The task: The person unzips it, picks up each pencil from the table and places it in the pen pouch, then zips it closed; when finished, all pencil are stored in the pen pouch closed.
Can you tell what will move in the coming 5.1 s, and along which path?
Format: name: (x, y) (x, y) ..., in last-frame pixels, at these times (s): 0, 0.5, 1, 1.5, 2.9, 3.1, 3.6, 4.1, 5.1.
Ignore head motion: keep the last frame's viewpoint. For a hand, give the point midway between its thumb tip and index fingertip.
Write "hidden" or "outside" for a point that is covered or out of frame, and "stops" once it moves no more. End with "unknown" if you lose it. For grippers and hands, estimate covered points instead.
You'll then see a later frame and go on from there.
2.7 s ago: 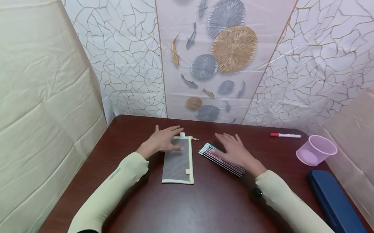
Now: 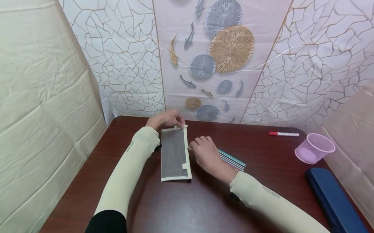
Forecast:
mesh zipper pen pouch: (175, 154) (173, 147) (178, 149) (187, 152) (187, 153) (187, 154) (187, 171) (188, 170) (184, 167)
left hand: (188, 127) (186, 121) (188, 121) (192, 122) (196, 153) (196, 155) (195, 158) (193, 159) (171, 161)
right hand: (196, 148) (197, 166) (197, 167) (204, 149) (198, 147) (196, 149) (196, 154) (197, 156) (206, 162)

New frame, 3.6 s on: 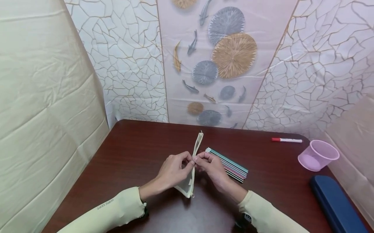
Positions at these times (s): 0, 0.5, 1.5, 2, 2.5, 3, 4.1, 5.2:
mesh zipper pen pouch: (189, 176) (190, 174) (186, 172) (187, 172) (188, 172) (183, 179) (181, 185) (180, 186)
left hand: (197, 163) (195, 164) (173, 165) (175, 168) (175, 174) (180, 172) stops
right hand: (198, 158) (199, 161) (208, 166) (211, 161) (211, 159) (202, 160) (230, 154) (230, 155)

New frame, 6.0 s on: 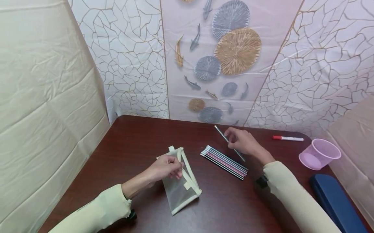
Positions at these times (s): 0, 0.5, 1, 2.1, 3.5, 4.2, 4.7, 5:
mesh zipper pen pouch: (182, 182) (186, 176) (189, 174) stops
teal striped pencil: (230, 143) (206, 145) (197, 153) hidden hidden hidden hidden hidden
teal striped pencil: (228, 157) (228, 157) (228, 157) (228, 157) (228, 157) (233, 156) (225, 145) (221, 141)
left hand: (186, 168) (189, 162) (192, 159) (192, 158) (185, 157) stops
right hand: (229, 140) (209, 138) (199, 153) (205, 152) (227, 153) (229, 151) (227, 146) (222, 140)

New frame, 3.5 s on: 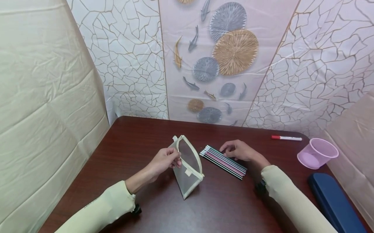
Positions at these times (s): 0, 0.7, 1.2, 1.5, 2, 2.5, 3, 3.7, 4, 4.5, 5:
teal striped pencil: (227, 157) (231, 155) (223, 144) (218, 140) (211, 139) (200, 149) (194, 154) hidden hidden hidden hidden
right hand: (226, 152) (228, 151) (226, 146) (221, 140) (213, 133) (202, 144) (197, 154) (195, 156) (205, 149) (222, 143) (228, 147)

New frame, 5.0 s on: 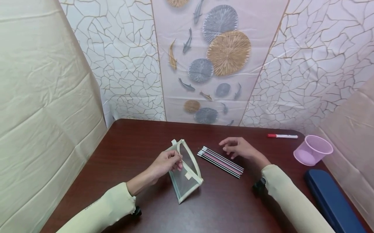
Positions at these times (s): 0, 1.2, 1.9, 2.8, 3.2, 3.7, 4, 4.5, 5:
black striped pencil: (224, 157) (224, 157) (225, 154) (221, 145) (211, 136) (196, 150) (192, 153) (189, 153) hidden
right hand: (225, 147) (223, 153) (224, 151) (220, 140) (214, 131) (200, 148) (196, 153) (194, 156) (201, 150)

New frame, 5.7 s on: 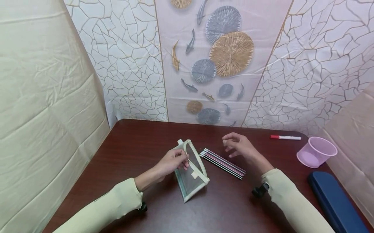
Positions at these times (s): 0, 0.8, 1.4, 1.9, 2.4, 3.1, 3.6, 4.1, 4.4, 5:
pink striped pencil: (226, 160) (226, 160) (226, 160) (226, 158) (225, 158) (221, 147) (202, 143) (193, 147) (191, 149) hidden
right hand: (226, 140) (225, 154) (224, 156) (225, 154) (225, 155) (219, 144) (206, 138) (196, 147) (194, 151) (194, 149)

